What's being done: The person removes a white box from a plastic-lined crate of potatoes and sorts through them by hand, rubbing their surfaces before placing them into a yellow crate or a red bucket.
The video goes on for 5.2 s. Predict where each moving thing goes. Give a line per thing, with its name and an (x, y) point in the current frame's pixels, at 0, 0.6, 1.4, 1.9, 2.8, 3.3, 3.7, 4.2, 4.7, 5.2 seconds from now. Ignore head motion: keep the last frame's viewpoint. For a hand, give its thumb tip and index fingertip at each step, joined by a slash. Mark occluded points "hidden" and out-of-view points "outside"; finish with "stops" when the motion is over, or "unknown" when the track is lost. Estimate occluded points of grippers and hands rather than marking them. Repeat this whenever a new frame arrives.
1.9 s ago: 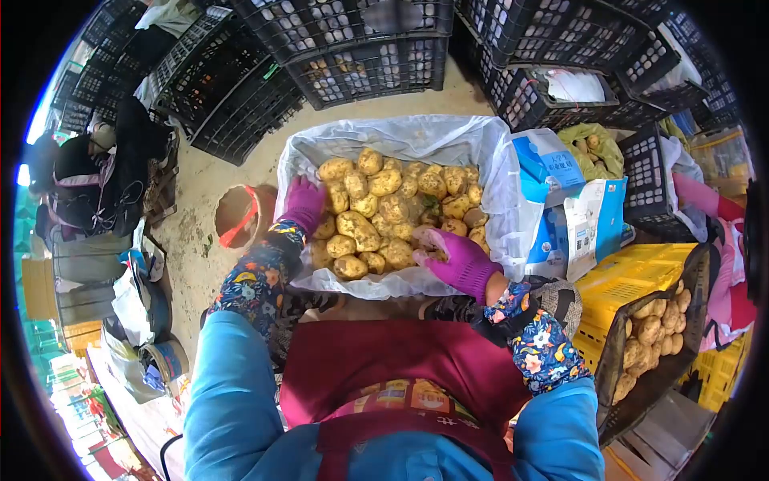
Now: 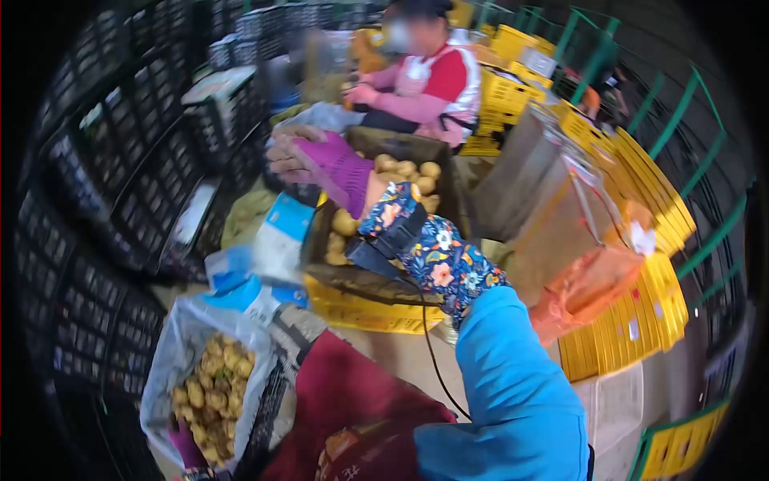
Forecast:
oval yellow potato: hidden (201, 400) (218, 394) (201, 387) (209, 396) (213, 392) (221, 376) hidden hidden hidden
left hand: (185, 420)/(176, 412) (207, 387)/(193, 398) (205, 396)/(200, 391) (189, 391)/(190, 376) (184, 395)/(207, 378) (192, 395)/(215, 379) (192, 391)/(221, 372) (203, 409)/(211, 405) (232, 391)/(211, 377) (206, 398)/(215, 384)
right hand: (291, 141)/(277, 139) (216, 325)/(216, 334) (232, 412)/(202, 378) (199, 361)/(201, 367) (208, 403)/(186, 381) (215, 401)/(198, 382) (237, 389)/(204, 363) (314, 240)/(304, 212) (239, 356)/(230, 337) (232, 393)/(199, 353)

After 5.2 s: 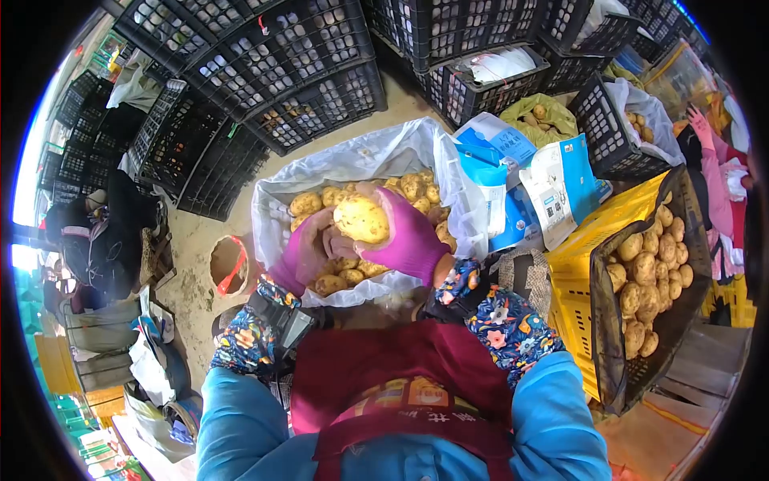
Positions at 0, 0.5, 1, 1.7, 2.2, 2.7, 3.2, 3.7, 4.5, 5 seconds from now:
oval yellow potato: (362, 220) (660, 314) hidden hidden hidden hidden hidden hidden hidden hidden
large yellow potato: hidden (363, 227) (353, 223) (341, 221) (340, 215) (404, 190) hidden hidden hidden hidden
oval yellow potato: hidden hidden hidden hidden hidden hidden (336, 195) (353, 198) (343, 219) (354, 231)
left hand: (332, 213)/(353, 208) (370, 241)/(361, 213) (359, 245)/(355, 205) (316, 209)/(346, 214) (316, 210)/(337, 197) (306, 202)/(316, 189) (351, 216)/(354, 194) (359, 215)/(353, 181) (330, 223)/(352, 213) (328, 210)/(363, 234)
right hand: (362, 240)/(372, 181) (672, 315)/(663, 269) (372, 224)/(378, 192) (342, 236)/(356, 198) (350, 214)/(358, 184) (418, 209)/(417, 175) (582, 172)/(551, 144) (405, 198)/(408, 184) (370, 209)/(368, 198) (352, 232)/(364, 191)

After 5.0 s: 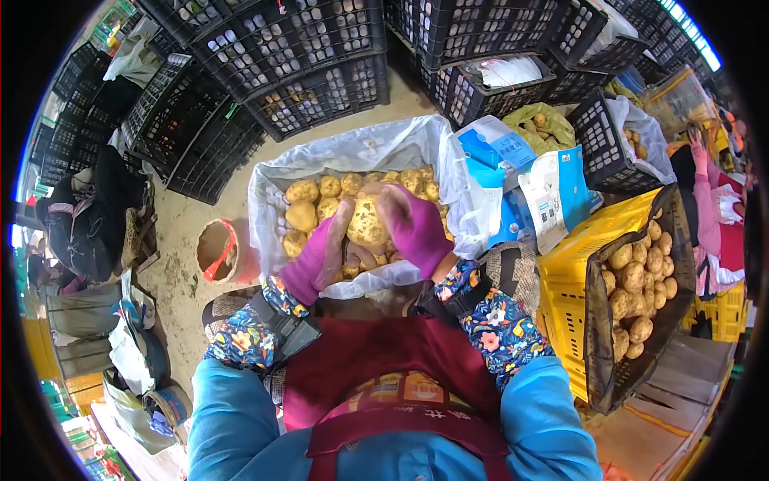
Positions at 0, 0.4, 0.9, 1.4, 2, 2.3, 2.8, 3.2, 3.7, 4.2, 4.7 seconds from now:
oval yellow potato: (368, 221) (607, 227) hidden hidden hidden hidden hidden hidden hidden hidden hidden
round speckled potato: hidden hidden (361, 192) (481, 162) (489, 180) (549, 208) (646, 269) (560, 201) (525, 189) (398, 259) hidden
pale yellow potato: hidden hidden hidden hidden (421, 219) (403, 191) (677, 242) hidden hidden hidden hidden
dirt-spotted yellow potato: hidden hidden hidden hidden hidden hidden hidden hidden (423, 190) (371, 230) (372, 200)
left hand: (344, 197)/(374, 225) (346, 206)/(347, 213) (367, 202)/(367, 186) (420, 211)/(417, 200) (426, 225)/(424, 210) (391, 172)/(409, 197) (396, 193)/(399, 193) (430, 226)/(446, 208) (427, 205)/(422, 181) (354, 206)/(354, 201) (348, 196)/(355, 183)
right hand: (366, 221)/(380, 181) (605, 222)/(615, 205) (531, 201)/(536, 174) (493, 156)/(475, 150) (498, 160)/(481, 160) (425, 204)/(427, 172) (671, 275)/(665, 214) (594, 185)/(569, 154) (537, 166)/(514, 151) (380, 232)/(367, 221) (370, 216)/(380, 182)

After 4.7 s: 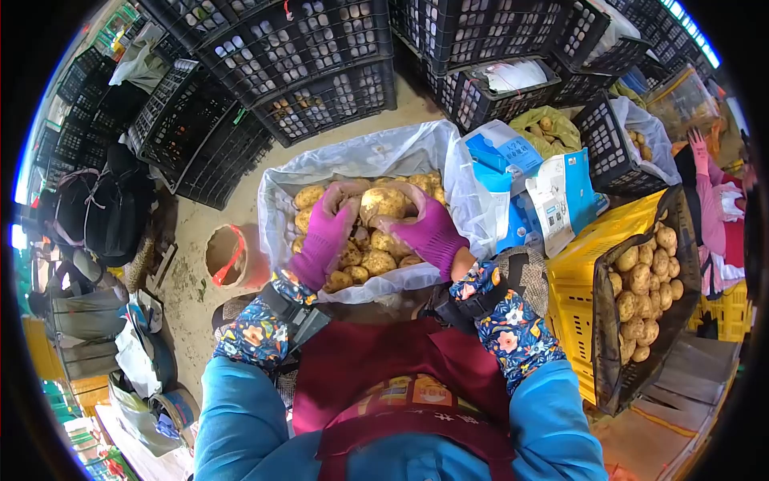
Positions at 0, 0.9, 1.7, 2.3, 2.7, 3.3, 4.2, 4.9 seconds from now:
dirt-spotted yellow potato: (383, 206) (385, 206) (684, 390) hidden hidden hidden hidden hidden
large yellow potato: hidden hidden hidden hidden (339, 277) (372, 218) (623, 240) hidden
left hand: (359, 202)/(365, 189) (362, 201)/(371, 188) (335, 212)/(337, 213) (313, 237)/(308, 220) (349, 285)/(342, 269) (367, 223)/(364, 202) (333, 231)/(332, 217) (329, 274)/(336, 253)
right hand: (381, 221)/(390, 188) (383, 224)/(385, 188) (692, 396)/(699, 381) (707, 264)/(711, 247) (401, 226)/(400, 214) (379, 237)/(381, 194) (607, 263)/(628, 219) (432, 195)/(421, 188)

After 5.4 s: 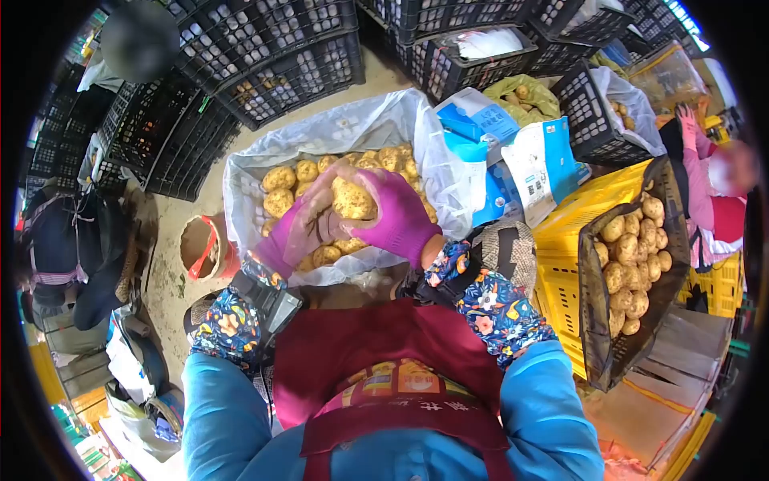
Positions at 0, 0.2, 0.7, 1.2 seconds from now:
long yellow potato: (352, 198) (518, 170) hidden hidden
round yellow potato: (350, 243) (350, 243) (354, 237) (347, 192)
left hand: (324, 193)/(345, 171) (327, 210)/(331, 203) (343, 251)/(354, 228) (348, 213)/(357, 186)
right hand: (351, 222)/(356, 168) (516, 196)/(532, 150) (553, 209)/(570, 177) (379, 204)/(387, 170)

